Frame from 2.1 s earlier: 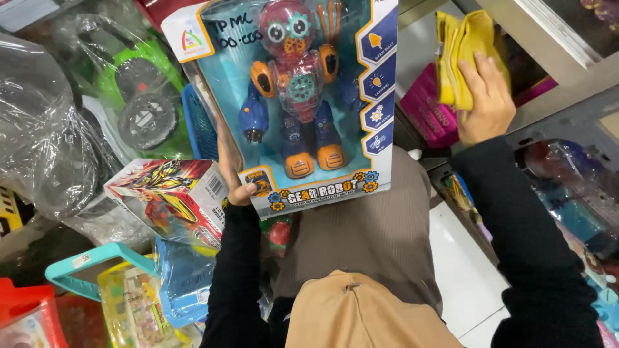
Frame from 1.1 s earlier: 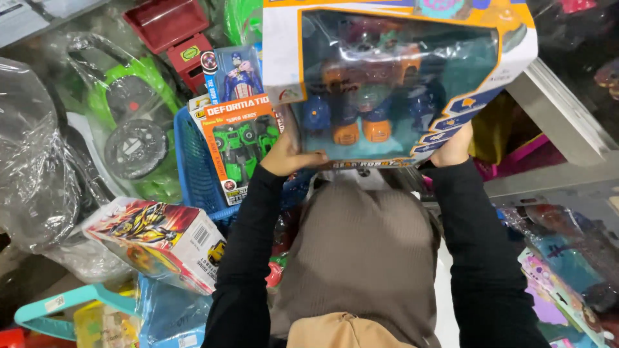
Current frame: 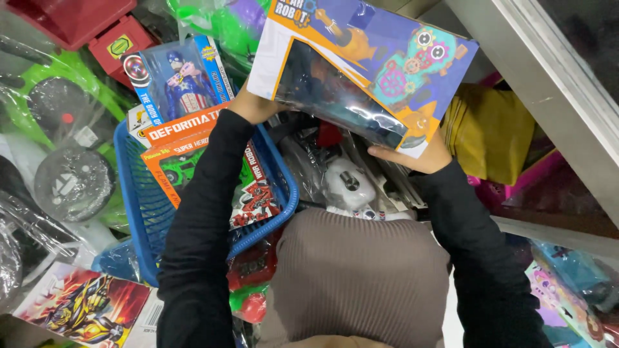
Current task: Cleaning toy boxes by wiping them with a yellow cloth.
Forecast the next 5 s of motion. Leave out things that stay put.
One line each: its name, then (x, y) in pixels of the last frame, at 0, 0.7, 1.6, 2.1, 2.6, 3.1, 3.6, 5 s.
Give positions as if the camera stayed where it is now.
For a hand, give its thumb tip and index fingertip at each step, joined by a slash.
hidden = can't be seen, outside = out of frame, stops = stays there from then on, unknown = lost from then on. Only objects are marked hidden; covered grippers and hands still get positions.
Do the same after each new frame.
Gear Robot toy box: (363, 72) (390, 69) (405, 68) (413, 70) (418, 62) (439, 45) (441, 37) (417, 54)
left hand: (295, 109)/(291, 68) (337, 62)/(336, 30) (355, 54)/(346, 33) (320, 45)/(311, 35) (300, 38)/(295, 25) (271, 37)/(266, 23) (270, 37)/(266, 27) unknown
right hand: (371, 152)/(379, 106) (422, 120)/(431, 87) (482, 79)/(478, 63) (507, 111)/(498, 93) (519, 113)/(506, 97) (507, 89)/(493, 77) (502, 81)/(486, 72) (439, 31)/(422, 30)

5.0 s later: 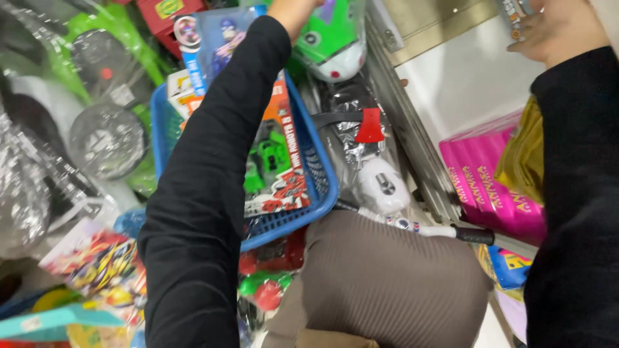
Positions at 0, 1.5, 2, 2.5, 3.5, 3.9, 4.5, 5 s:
Gear Robot toy box: (516, 17) outside stops
yellow cloth: (524, 155) (524, 155) (524, 155) (565, 162) outside (529, 273) (532, 318) outside
Captain America figure box: (215, 46) (248, 54) (338, 87) (531, 333) outside outside outside outside
right hand: outside (301, 38)/(294, 23) outside/(441, 4) outside/(600, 220) (607, 235)/outside (505, 330)/(507, 308) outside/(536, 329) outside

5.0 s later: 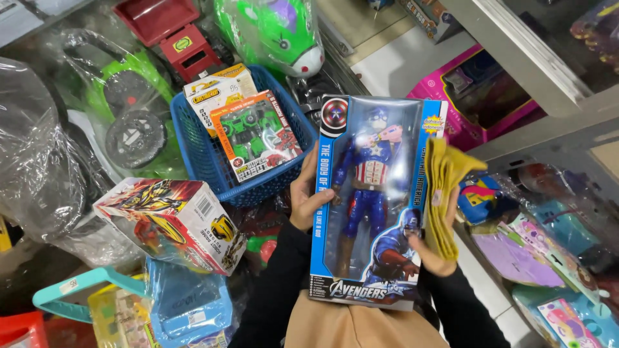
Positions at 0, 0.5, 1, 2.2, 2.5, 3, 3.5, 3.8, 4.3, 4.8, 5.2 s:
yellow cloth: (445, 193) (432, 207) (431, 238) (433, 256) (437, 236) (441, 216) (457, 155) (428, 232) (429, 223) (428, 223) (445, 163)
Captain America figure box: (375, 198) (370, 204) (372, 203) (362, 191) (369, 200) (372, 195) (376, 202) (371, 206) (368, 208) (366, 205) (365, 196)
left hand: (331, 195)/(322, 146) (323, 197)/(315, 149) (323, 196)/(316, 146) (319, 190)/(306, 144) (325, 189)/(315, 142) (328, 190)/(318, 142) (333, 194)/(326, 147) (325, 195)/(319, 146) (320, 193)/(314, 145) stops
right hand: (413, 233)/(454, 184) (420, 235)/(436, 190) (419, 266)/(430, 217) (431, 294)/(430, 266) (439, 278)/(436, 245) (445, 265)/(437, 233) (453, 206)/(428, 187) (415, 267)/(421, 232) (419, 233)/(428, 192) (410, 246)/(425, 198) (435, 205)/(434, 186)

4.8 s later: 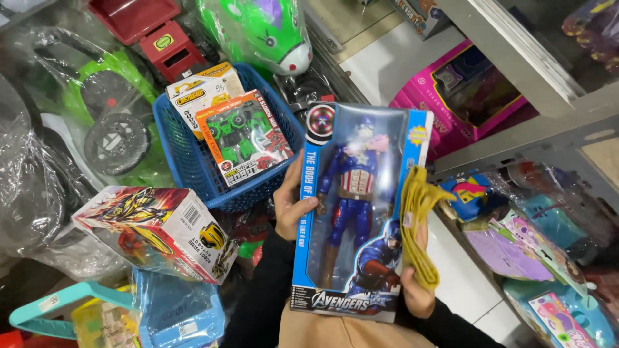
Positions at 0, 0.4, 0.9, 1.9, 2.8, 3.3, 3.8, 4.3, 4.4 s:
yellow cloth: (421, 222) (436, 161) (429, 222) (447, 167) (425, 221) (430, 211) (422, 238) (415, 276) (416, 282)
Captain America figure box: (360, 211) (358, 201) (358, 196) (367, 214) (361, 205) (362, 207) (361, 202) (354, 195) (351, 193)
right hand: (405, 252)/(419, 201) (428, 206)/(426, 186) (421, 277)/(416, 251) (421, 211)/(436, 168) (412, 246)/(424, 206) (417, 235)/(426, 196) (408, 266)/(421, 231) (405, 311)/(416, 274) (405, 318)/(416, 281)

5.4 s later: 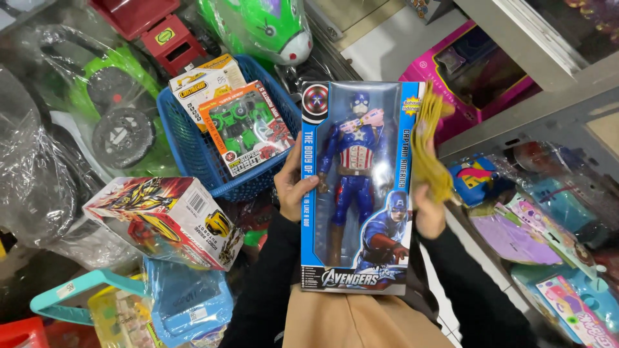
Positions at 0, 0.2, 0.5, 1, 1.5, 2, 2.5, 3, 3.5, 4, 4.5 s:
yellow cloth: (431, 145) (430, 157) (421, 145) (419, 197) (425, 187) (467, 188) (481, 172) (479, 164) (479, 156) (476, 149) (481, 141)
Captain America figure box: (358, 186) (359, 186) (353, 173) (332, 164) (332, 174) (342, 194) (351, 195) (351, 193) (353, 192) (352, 178) (354, 179)
left hand: (314, 181)/(303, 135) (317, 182)/(305, 135) (309, 178)/(288, 133) (264, 150)/(218, 116) (277, 136)/(273, 89) (260, 203)/(238, 172) (280, 213)/(248, 168) (279, 211)/(250, 169) (280, 207)/(249, 164) (278, 200)/(248, 161) (280, 199)/(250, 159)
right hand: (426, 182)/(427, 158) (420, 194)/(430, 156) (422, 185)/(422, 152) (415, 222)/(426, 199) (427, 210)/(428, 189) (457, 219)/(457, 203) (477, 209)/(452, 192) (480, 205)/(458, 190) (476, 205)/(462, 188) (479, 186)/(482, 154) (483, 187)/(485, 152)

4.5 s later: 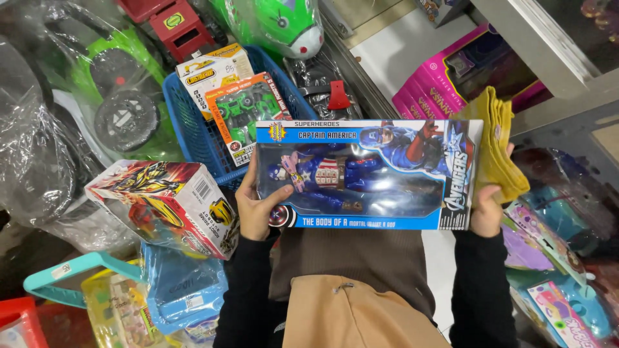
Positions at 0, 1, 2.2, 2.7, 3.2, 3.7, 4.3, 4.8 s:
yellow cloth: (496, 145) (500, 136) (500, 139) (496, 133) (497, 143) (500, 173) (500, 160) (482, 210)
left hand: (291, 191)/(261, 148) (292, 194)/(265, 151) (293, 191)/(265, 148) (290, 192)/(265, 149) (290, 192)/(264, 150) (294, 190)/(268, 148) (295, 191)/(269, 150) (302, 197)/(239, 151)
right hand: (496, 191)/(499, 156) (496, 179)/(512, 146) (492, 184)/(478, 165) (478, 191)/(476, 188) (483, 190)/(474, 180) (490, 211)/(478, 187) (487, 200)/(484, 180) (469, 233)/(482, 208)

